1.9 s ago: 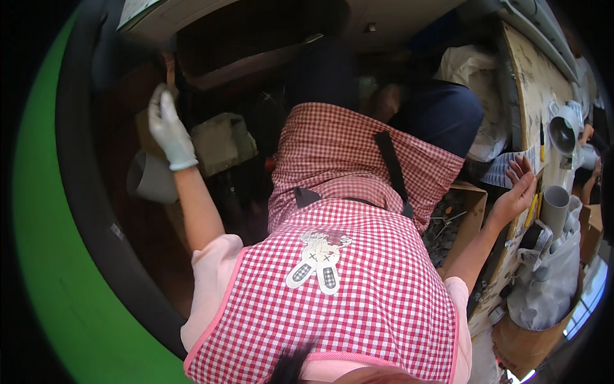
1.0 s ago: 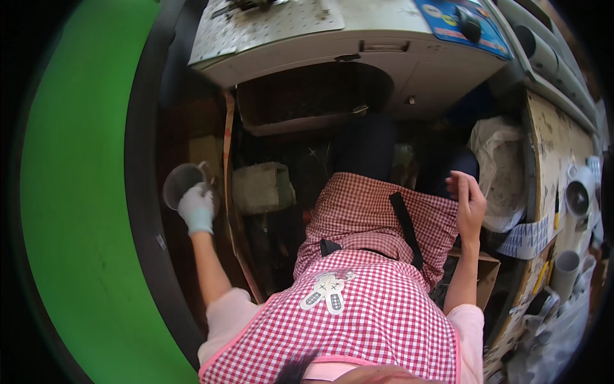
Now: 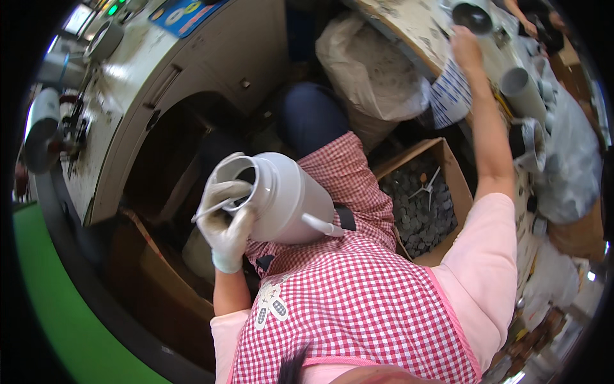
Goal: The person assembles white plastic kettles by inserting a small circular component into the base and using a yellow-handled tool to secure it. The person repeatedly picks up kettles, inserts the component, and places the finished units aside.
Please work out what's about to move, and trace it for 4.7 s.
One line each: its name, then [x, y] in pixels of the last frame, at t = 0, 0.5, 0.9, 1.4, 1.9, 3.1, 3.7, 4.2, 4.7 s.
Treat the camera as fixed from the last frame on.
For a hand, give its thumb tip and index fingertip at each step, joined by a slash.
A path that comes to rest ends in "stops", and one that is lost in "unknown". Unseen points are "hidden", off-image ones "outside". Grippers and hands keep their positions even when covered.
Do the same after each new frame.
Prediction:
white plastic kettle: [278, 199] [183, 228] [198, 248] [232, 260] [215, 225] [182, 211] [161, 211] [199, 240] [170, 243]
yellow-handled knife: [455, 40] [306, 84] [216, 211] [270, 220] [315, 226] [448, 47] stops
white plastic ring: hidden hidden hidden hidden hidden hidden [346, 69] [225, 222] hidden
white plastic sprue: [219, 205] [186, 229] [199, 237] [257, 213] [304, 248] hidden hidden hidden hidden
left hand: [256, 204]/[246, 188] [213, 251]/[197, 223] [217, 265]/[212, 239] [262, 238]/[249, 226] [284, 238]/[278, 239] [139, 234]/[129, 213] [214, 233]/[131, 203] [263, 241]/[191, 204] [191, 220]/[155, 213]
right hand: [451, 35]/[452, 27] [328, 89]/[314, 87] [242, 194]/[235, 187] [270, 202]/[275, 192] [285, 219]/[307, 236] [386, 85]/[388, 82] [353, 76]/[345, 59] [254, 237]/[233, 233] [201, 168]/[216, 155]

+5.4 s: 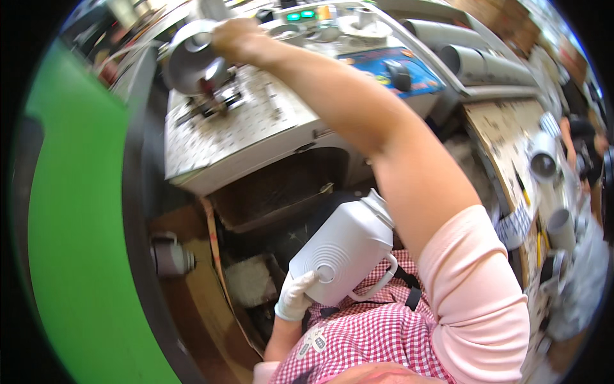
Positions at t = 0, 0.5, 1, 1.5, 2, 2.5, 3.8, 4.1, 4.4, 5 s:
white plastic kettle: [343, 250] [362, 233] [369, 226] [375, 215] [389, 205] [382, 202] [380, 230] [376, 228] [375, 226] [371, 230]
white plastic kettle: [197, 58] [457, 51] hidden hidden hidden hidden hidden hidden hidden hidden
small dark gray disc: hidden hidden hidden hidden hidden hidden [397, 259] [386, 252] [387, 252] [375, 254]
left hand: [315, 275]/[321, 248] [323, 252]/[332, 232] [325, 241]/[338, 224] [329, 230]/[344, 218] [354, 218]/[366, 211] [345, 215]/[356, 211] [367, 260]/[370, 246] [378, 259]/[374, 245] [379, 259]/[374, 245] [372, 252]/[365, 238]
right hand: [213, 58]/[226, 45] [486, 47]/[482, 52] [455, 26]/[455, 29] [469, 27]/[464, 29] [444, 27]/[447, 32] unknown

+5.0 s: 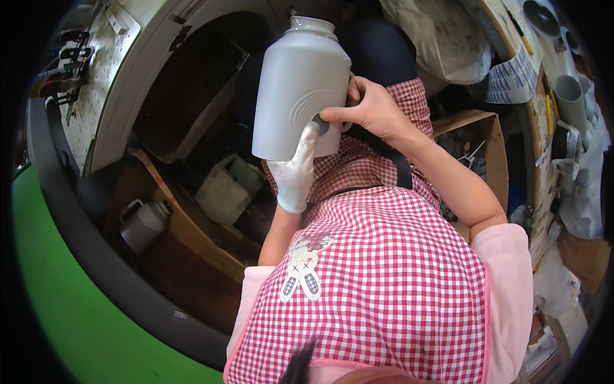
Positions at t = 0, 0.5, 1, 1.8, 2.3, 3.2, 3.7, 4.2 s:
white plastic kettle: [302, 94] [301, 89] [304, 82] [293, 90] [297, 88] [317, 54] [84, 107] [41, 101]
yellow-handled knife: [520, 33] [520, 33] [507, 12] [488, 60] [442, 139] [425, 48] [488, 26] [516, 20]
small dark gray disc: [319, 124] [295, 114] [285, 98] [305, 86] [314, 82] [287, 103] [118, 97] hidden
left hand: [313, 124]/[298, 107] [307, 126]/[289, 101] [278, 113]/[283, 95] [290, 108]/[302, 93] [317, 105]/[319, 93] [213, 110]/[237, 80] [82, 179]/[67, 180] unknown
right hand: [321, 114]/[351, 103] [314, 115]/[340, 92] [507, 16]/[504, 4] [354, 103]/[317, 83] [366, 114]/[327, 87] [425, 3]/outside outside/[507, 1] [450, 0]/outside

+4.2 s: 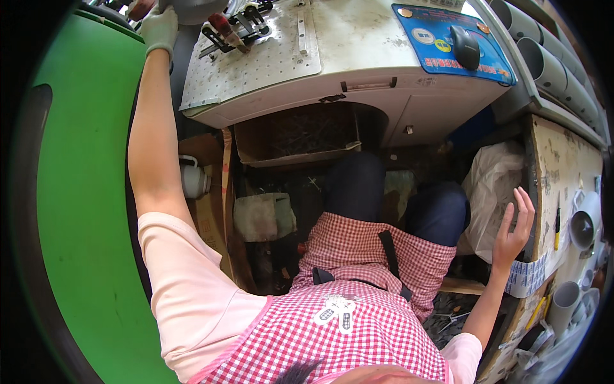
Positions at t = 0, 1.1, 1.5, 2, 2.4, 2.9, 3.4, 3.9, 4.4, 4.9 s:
white plastic kettle: [193, 180] [193, 180] [193, 180] [193, 180] [193, 180] [186, 179] [198, 193] [359, 243] [409, 289] [377, 243]
white branched plastic sprue: [315, 183] [315, 183] [315, 183] [305, 186] [294, 189] hidden hidden hidden hidden hidden
white plastic sprue: [219, 183] [219, 183] [219, 183] [219, 183] [219, 183] [269, 179] [346, 174] [438, 170] [394, 189] [297, 210]
left hand: [170, 4]/[164, 8] [205, 165]/[205, 154] [296, 225]/[299, 220] [318, 178]/[317, 177] [271, 186]/[275, 180] [203, 173]/[185, 174] [184, 202]/[183, 199] [328, 284]/[335, 274] [395, 256]/[402, 233] [351, 249]/[352, 219]
right hand: [515, 204]/[518, 190] [490, 256]/[494, 245] [473, 233]/[475, 221] [455, 217]/[452, 210] [445, 211]/[442, 203] [450, 215]/[448, 207] [449, 211]/[447, 203] [426, 212]/[400, 197] [486, 227]/[487, 213] [555, 202]/[550, 195]

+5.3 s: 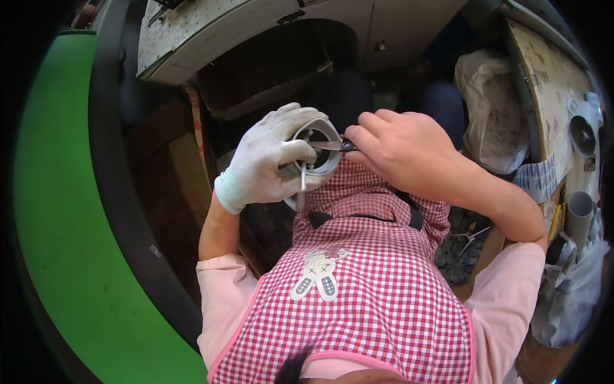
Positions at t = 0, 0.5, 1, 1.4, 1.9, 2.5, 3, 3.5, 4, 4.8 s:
white plastic kettle: [309, 158] [290, 152] [296, 128] [241, 71] [247, 78] [322, 97] [352, 129] [341, 144] [334, 134] [379, 109]
yellow-handled knife: [341, 146] [351, 147] [373, 190] [439, 138] [557, 118] [556, 127] stops
white plastic sprue: [304, 170] [353, 190] [349, 200] hidden hidden hidden hidden hidden hidden hidden
left hand: [321, 180]/[312, 155] [341, 186]/[334, 172] [339, 173]/[330, 171] [278, 85]/[225, 57] [203, 77]/[168, 65] [267, 103]/[212, 66] [369, 169]/[333, 77] [369, 180]/[342, 101] [373, 161]/[350, 85] [336, 137]/[360, 109]
right hand: [355, 156]/[366, 135] [349, 150]/[367, 156] [346, 167]/[352, 190] [437, 99]/[430, 118] [554, 115]/[557, 119] [499, 148]/[502, 148] [387, 166]/[364, 133] [362, 166]/[354, 159] [379, 164]/[382, 141] outside

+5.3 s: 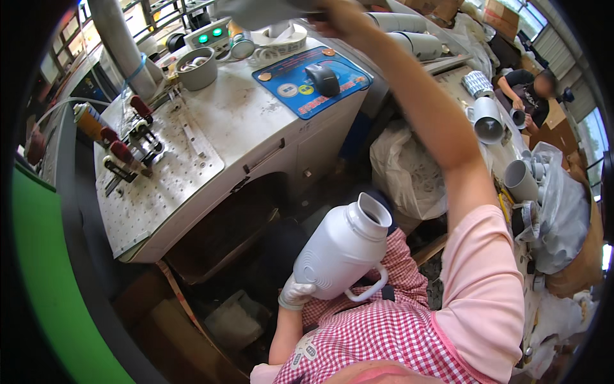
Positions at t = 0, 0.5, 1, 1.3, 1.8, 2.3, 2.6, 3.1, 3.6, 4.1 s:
white plastic kettle: [264, 11] [400, 41] [418, 50] [392, 59] hidden hidden hidden hidden hidden hidden
small dark gray disc: hidden hidden hidden hidden hidden hidden hidden [409, 246] [354, 265] [359, 270]
left hand: [313, 289]/[320, 254] [317, 287]/[321, 257] [316, 285]/[321, 261] [316, 286]/[320, 263] [328, 279]/[332, 261] [312, 278]/[312, 262] [323, 284]/[309, 267] [329, 278]/[328, 260] [336, 268]/[337, 258] [353, 272]/[344, 261]
right hand: [316, 7]/[307, 17] [416, 38]/[414, 45] [394, 46]/[402, 48] [400, 43]/[413, 50] [438, 229]/[436, 231] [421, 265]/[422, 257] [422, 265]/[422, 258] [416, 249]/[407, 238] [361, 262]/[360, 264] [363, 265]/[369, 269]

